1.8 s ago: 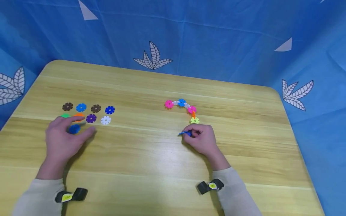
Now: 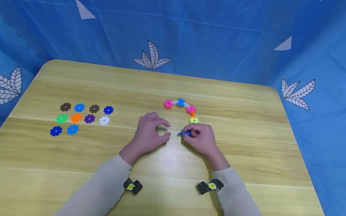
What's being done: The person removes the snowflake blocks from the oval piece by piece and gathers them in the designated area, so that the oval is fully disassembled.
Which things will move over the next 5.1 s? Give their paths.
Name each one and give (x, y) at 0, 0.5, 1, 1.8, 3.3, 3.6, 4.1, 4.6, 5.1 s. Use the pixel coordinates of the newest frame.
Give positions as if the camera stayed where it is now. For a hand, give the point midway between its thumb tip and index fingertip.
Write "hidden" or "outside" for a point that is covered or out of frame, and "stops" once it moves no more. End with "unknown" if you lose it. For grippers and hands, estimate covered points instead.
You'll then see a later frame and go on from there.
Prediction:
light blue snowflake block: (182, 133) (182, 133) (177, 132) (170, 130) (157, 124) (150, 127) (142, 125) (125, 124) (110, 128)
dark blue snowflake block: (189, 133) (188, 133) (184, 132) (176, 133) (181, 134) stops
multicolored snowflake block chain: (191, 109) (191, 109) (191, 111) (194, 119) stops
left hand: (171, 131) (180, 134) (176, 133) (171, 131) (162, 128) (153, 129) (146, 127) (127, 126) (113, 130)

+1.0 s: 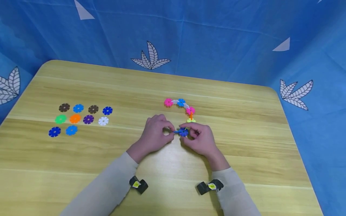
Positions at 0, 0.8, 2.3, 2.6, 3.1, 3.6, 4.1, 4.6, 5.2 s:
light blue snowflake block: (176, 132) (169, 130) (157, 125) (149, 128) (142, 126) (124, 125) (109, 129) (97, 132) (85, 132)
dark blue snowflake block: (183, 132) (176, 134) (180, 134) stops
multicolored snowflake block chain: (190, 111) (193, 120) stops
left hand: (176, 133) (170, 131) (161, 128) (152, 130) (145, 127) (127, 127) (113, 130) (101, 133) (88, 133)

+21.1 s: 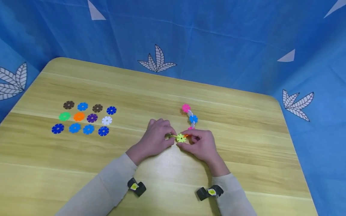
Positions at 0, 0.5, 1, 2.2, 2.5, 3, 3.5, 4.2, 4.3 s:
yellow snowflake block: (174, 136) (174, 136) (174, 137) (174, 139) (173, 139) (175, 141) (147, 132) (147, 132) (144, 132)
left hand: (176, 138) (175, 138) (175, 138) (175, 140) (177, 141) (177, 144) (152, 136) (150, 135) (148, 135)

